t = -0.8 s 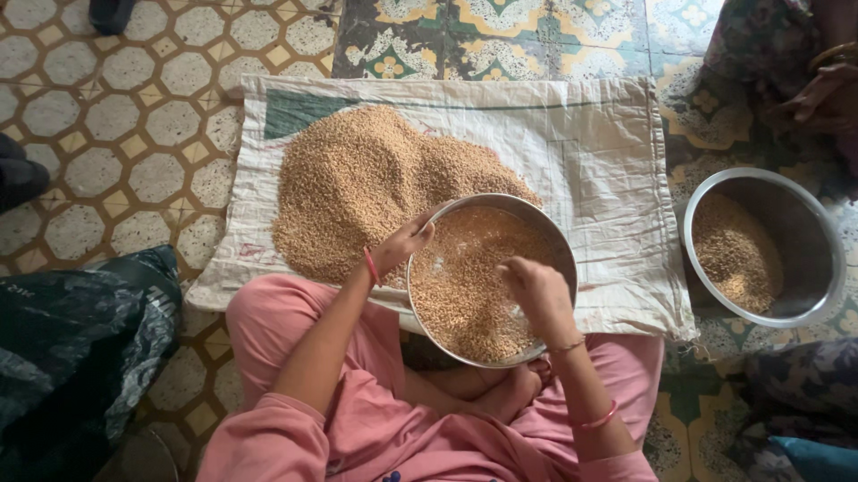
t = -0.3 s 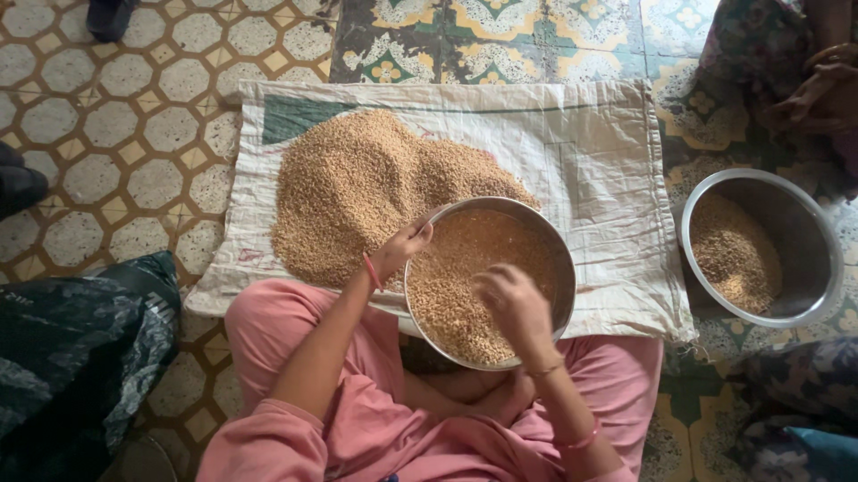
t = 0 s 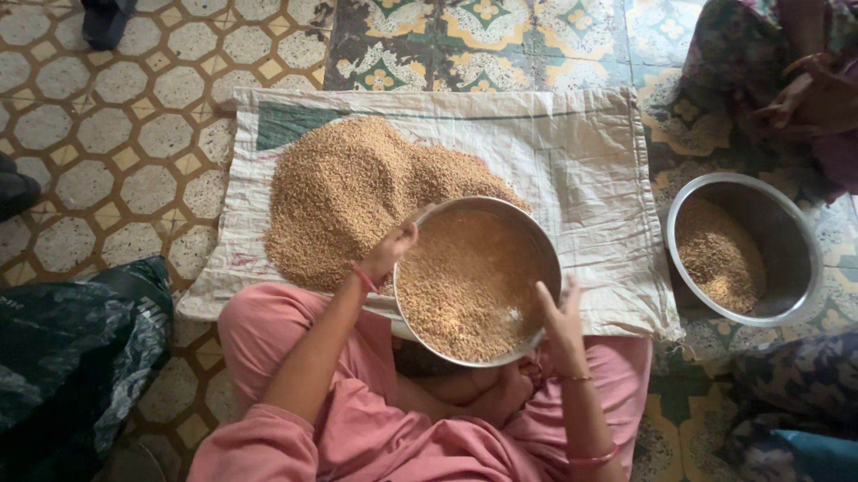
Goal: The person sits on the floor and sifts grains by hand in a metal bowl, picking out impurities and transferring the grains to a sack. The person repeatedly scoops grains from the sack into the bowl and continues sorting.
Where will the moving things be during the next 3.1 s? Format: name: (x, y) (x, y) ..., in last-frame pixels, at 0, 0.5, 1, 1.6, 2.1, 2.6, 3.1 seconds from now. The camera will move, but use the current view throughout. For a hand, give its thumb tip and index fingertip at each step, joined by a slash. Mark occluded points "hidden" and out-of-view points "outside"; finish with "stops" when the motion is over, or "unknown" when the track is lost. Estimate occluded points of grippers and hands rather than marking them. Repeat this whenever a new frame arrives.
round metal sieve: (477, 281) (465, 247) (469, 256) outside (832, 210) (559, 209) (456, 267)
left hand: (415, 229)/(430, 210) (385, 197)/(395, 186) (375, 196)/(392, 182) (377, 204)/(395, 197) (377, 208)/(392, 202) (383, 207)/(374, 185) (415, 294)/(380, 251)
right hand: (540, 285)/(562, 270) (545, 262)/(532, 252) (525, 299)/(511, 300) (819, 277)/outside (777, 282)/(848, 286) (572, 292)/(573, 267) (543, 292)/(540, 277)

